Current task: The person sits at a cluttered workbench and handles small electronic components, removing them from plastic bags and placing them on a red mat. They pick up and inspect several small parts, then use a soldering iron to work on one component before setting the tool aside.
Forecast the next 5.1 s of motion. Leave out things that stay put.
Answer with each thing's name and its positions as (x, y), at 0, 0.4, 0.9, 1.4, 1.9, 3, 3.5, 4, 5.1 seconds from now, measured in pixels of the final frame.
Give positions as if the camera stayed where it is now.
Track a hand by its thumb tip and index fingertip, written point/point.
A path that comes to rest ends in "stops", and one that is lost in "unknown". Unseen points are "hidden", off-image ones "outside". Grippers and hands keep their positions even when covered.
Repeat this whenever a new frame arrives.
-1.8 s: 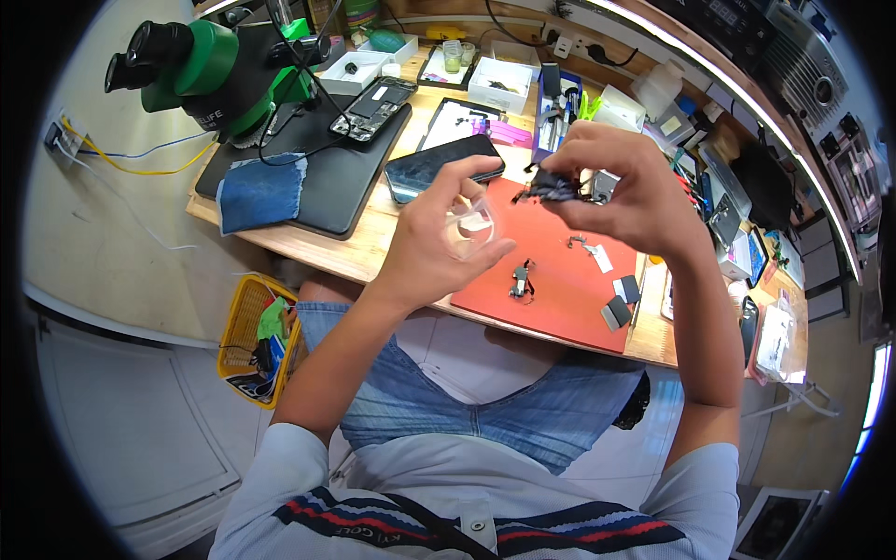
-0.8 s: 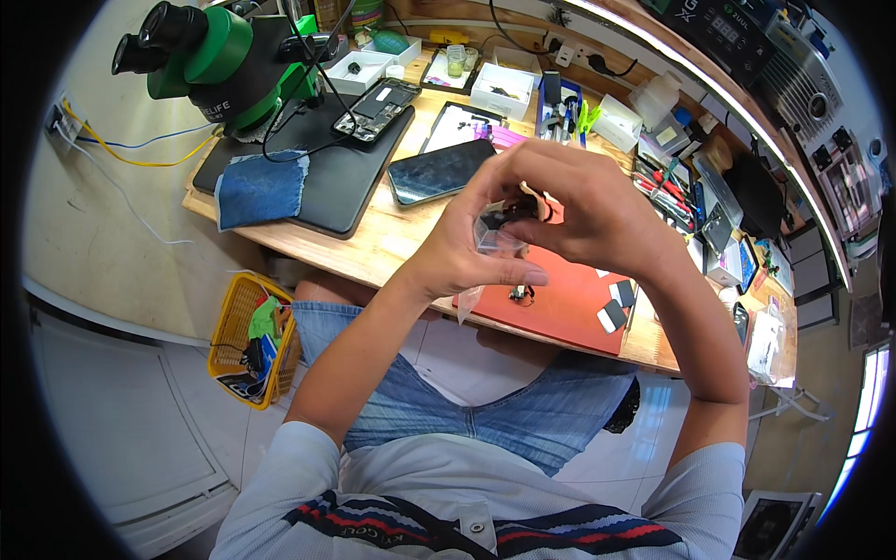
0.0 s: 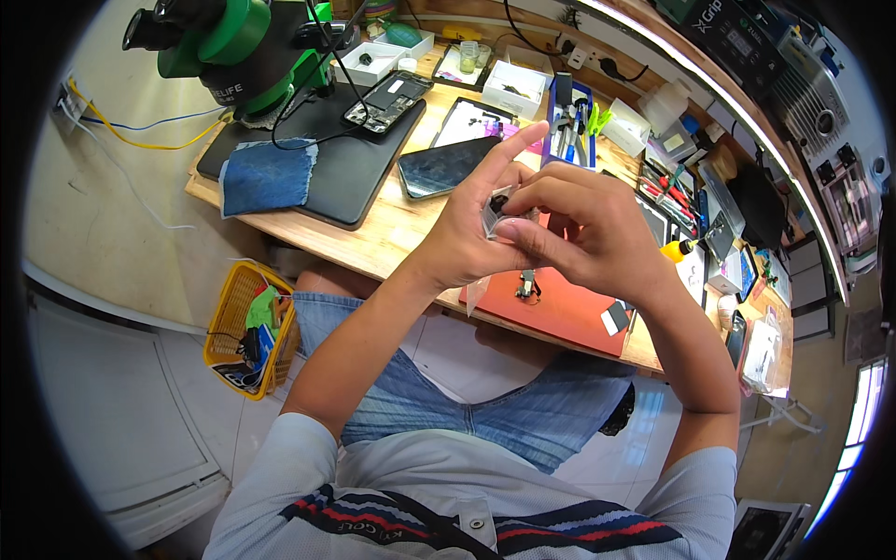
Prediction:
clear plastic zip bag: (493, 224) (495, 205) (455, 201) (476, 226) (469, 239) (425, 250) (435, 280) (490, 287) (458, 250)
bunch of small black phone parts: (498, 204) (495, 196) (457, 199) (478, 235) (465, 247) (430, 258) (430, 274) hidden hidden
thin black flex cable: (586, 252) (586, 252) (586, 252) (579, 250) (616, 200) (626, 278) (576, 302) (574, 310) (547, 312)
left hand: (555, 267)/(538, 126) (548, 248)/(518, 113) (521, 235)/(471, 113) (524, 275)/(494, 156) (517, 281)/(503, 192) (479, 272)/(467, 218) (482, 294)/(478, 244) (501, 296)/(506, 246) (487, 270)/(476, 220)
right hand: (512, 237)/(522, 213) (551, 219)/(535, 184) (601, 230)/(604, 218) (581, 252)/(590, 249) (620, 203)/(619, 195) (634, 282)/(636, 277) (577, 307)/(579, 301) (589, 316)/(593, 312) (551, 315)/(554, 311)

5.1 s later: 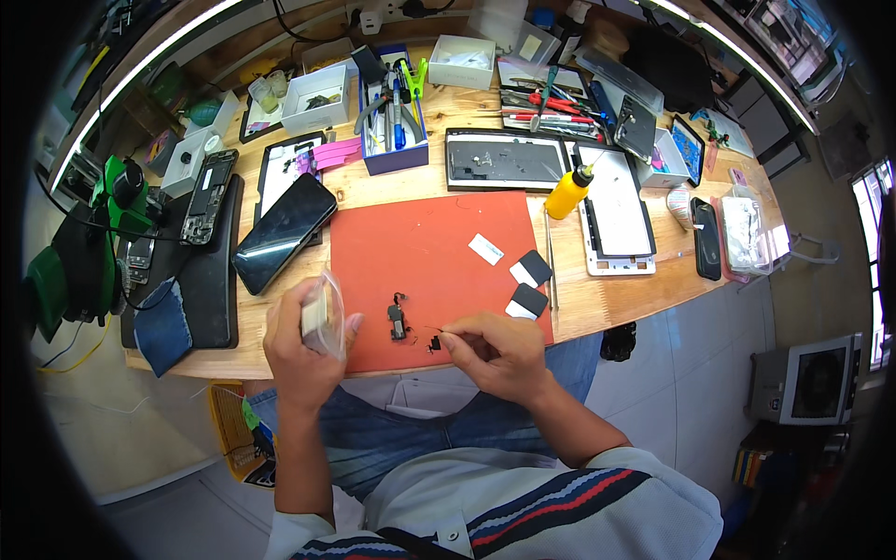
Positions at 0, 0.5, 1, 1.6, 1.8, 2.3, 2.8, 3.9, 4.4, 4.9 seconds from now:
clear plastic zip bag: (322, 318) (345, 304) (345, 307) (345, 307) (345, 307) (345, 307) (345, 307) (358, 295) (276, 299) (280, 311)
bunch of small black phone parts: hidden (316, 326) (323, 323) (323, 323) (323, 323) (323, 323) (323, 323) (347, 315) (293, 319) (299, 328)
thin black flex cable: (435, 340) (432, 343) (443, 340) (445, 337) (453, 332) (445, 336) (446, 335) (487, 311) (439, 269) (439, 269)
black smartphone: (284, 232) (284, 232) (296, 219) (211, 185) (286, 207) (295, 218) (296, 222) (285, 225) stops
left hand: (359, 323)/(317, 284) (326, 320)/(280, 259) (302, 269)/(264, 199) (237, 233)/(175, 187) (301, 248)/(241, 189) (304, 259)/(255, 205) (308, 260)/(256, 205) (370, 331)/(338, 266) (267, 304)/(263, 269) (228, 307)/(281, 264)
right hand: (444, 338)/(447, 332) (436, 342)/(441, 335) (457, 332)/(462, 327) (462, 327)/(468, 323) (468, 325)/(472, 319) (457, 329)/(462, 323) (457, 329)/(462, 323) (502, 297)/(500, 292) (462, 243)/(464, 229) (456, 316)/(468, 307)

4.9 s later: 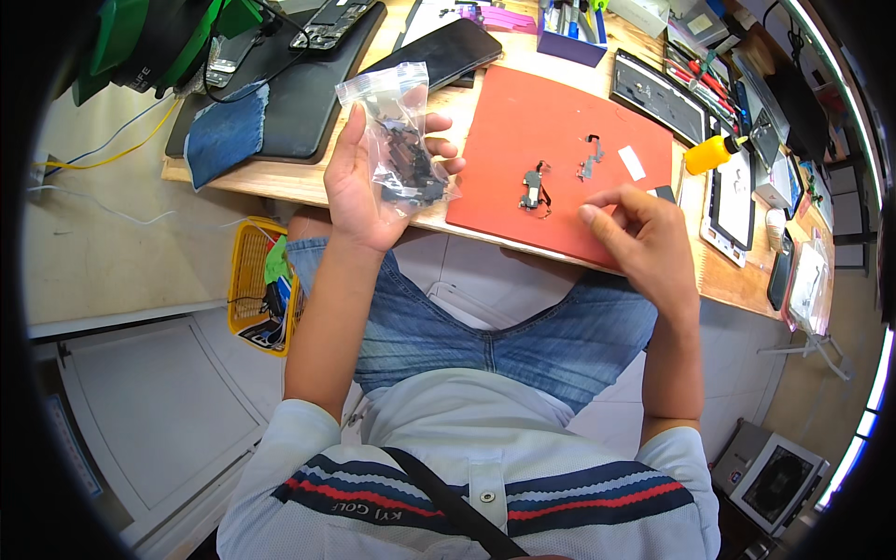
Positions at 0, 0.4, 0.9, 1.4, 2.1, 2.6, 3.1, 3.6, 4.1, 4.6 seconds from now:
clear plastic zip bag: (396, 136) (396, 139) (413, 137) (416, 139) (507, 150) (524, 138) (582, 94) (530, 88) (498, 59) (423, 127)
bunch of small black phone parts: (407, 164) (409, 166) (425, 165) (428, 165) (491, 154) (501, 141) (558, 95) (523, 98) (571, 119) (561, 145)
earpiece speaker with flex cable: (533, 189) (525, 198) (538, 207) stops
left hand: (339, 108)/(420, 88) (337, 113)/(419, 92) (343, 101)/(443, 88) (359, 98)/(454, 93) (563, 85)/(566, 124) (580, 84)/(580, 111) (530, 71)/(552, 77) (516, 45)/(526, 55) outside/(458, 14) (355, 86)/(376, 89)
right hand: (588, 213)/(595, 211) (548, 206)/(559, 210) (621, 233)/(622, 221) (624, 221)/(622, 212) (572, 126)/(587, 104) (587, 128)/(601, 119) (662, 101)/(645, 103) (630, 102)/(572, 96) (620, 121)/(586, 121) (631, 147)/(629, 146)

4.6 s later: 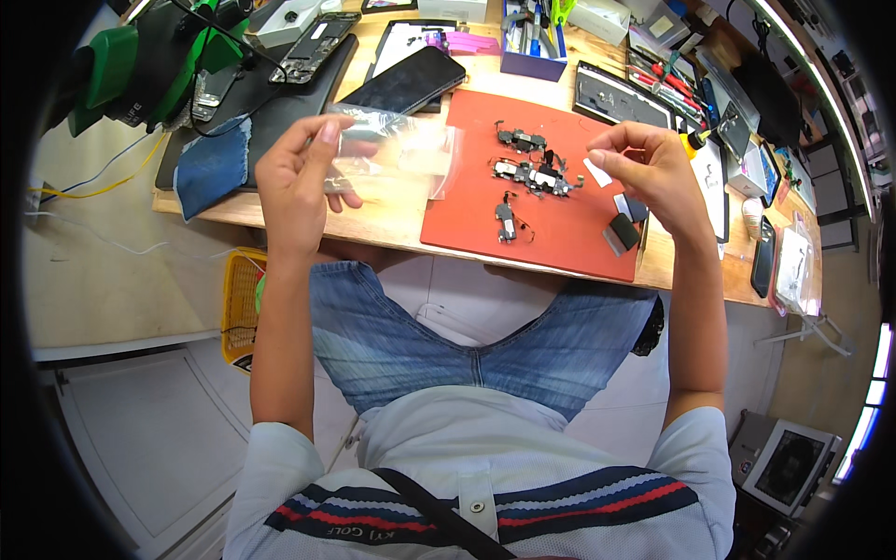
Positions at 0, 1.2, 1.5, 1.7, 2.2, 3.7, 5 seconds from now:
clear plastic zip bag: (392, 154) (392, 186) stops
earpiece speaker with flex cable: hidden (555, 172) (581, 156) (587, 155) (577, 154) (582, 151) (581, 178)
left hand: (328, 119)/(349, 120) (428, 202)/(417, 170) (551, 187)/(547, 134) (583, 173)/(578, 135) (559, 154)/(566, 136) (574, 156)/(563, 135) (556, 153)/(569, 146)
right hand: (593, 156)/(593, 155) (582, 174)/(588, 174) (595, 144)/(597, 150) (608, 143)/(606, 148) (610, 138)/(612, 148) (597, 149)/(600, 148) (605, 195)/(607, 160)

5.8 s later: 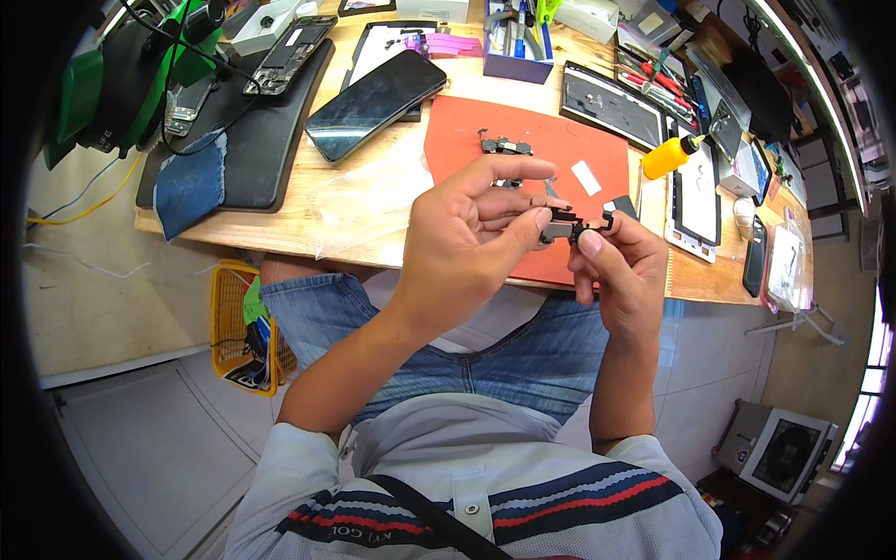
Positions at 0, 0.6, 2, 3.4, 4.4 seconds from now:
clear plastic zip bag: (367, 200) (367, 200) (367, 200) (367, 200) (407, 198)
earpiece speaker with flex cable: (566, 225) (578, 263) (481, 269) (575, 248) (576, 254)
left hand: (543, 212)/(543, 168) (295, 274)/(288, 264) (376, 283)/(367, 260) (545, 282)/(567, 235) (433, 228)/(433, 133)
right hand: (588, 232)/(580, 239) (598, 269)/(599, 262) (603, 324)/(592, 356) (586, 310)/(580, 324) (632, 277)/(637, 262)

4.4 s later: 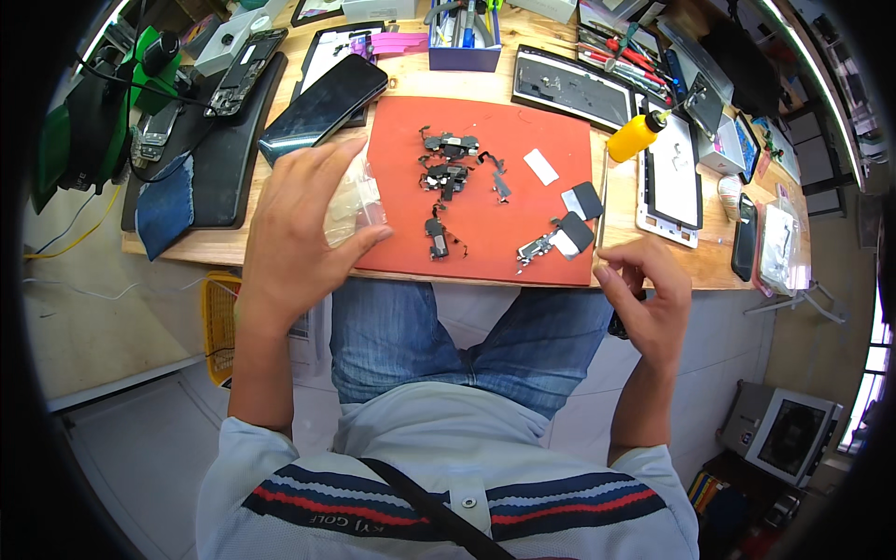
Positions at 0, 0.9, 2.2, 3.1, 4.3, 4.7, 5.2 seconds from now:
clear plastic zip bag: (356, 203) (362, 208) (399, 228) (334, 216) stops
earpiece speaker with flex cable: (536, 248) (550, 245) (550, 211) (532, 246) (525, 251) (521, 257) (523, 258)
left hand: (380, 232)/(367, 138) (383, 243)/(368, 132) (418, 254)/(406, 149) (512, 274)/(520, 236) (497, 254)/(507, 226) (501, 247)/(514, 226) (504, 240)/(522, 228)
right hand: (599, 269)/(604, 253) (563, 265)/(577, 245) (561, 218)/(566, 185) (538, 265)/(560, 174) (546, 255)/(559, 180) (550, 254)/(556, 187) (554, 256)/(559, 187)

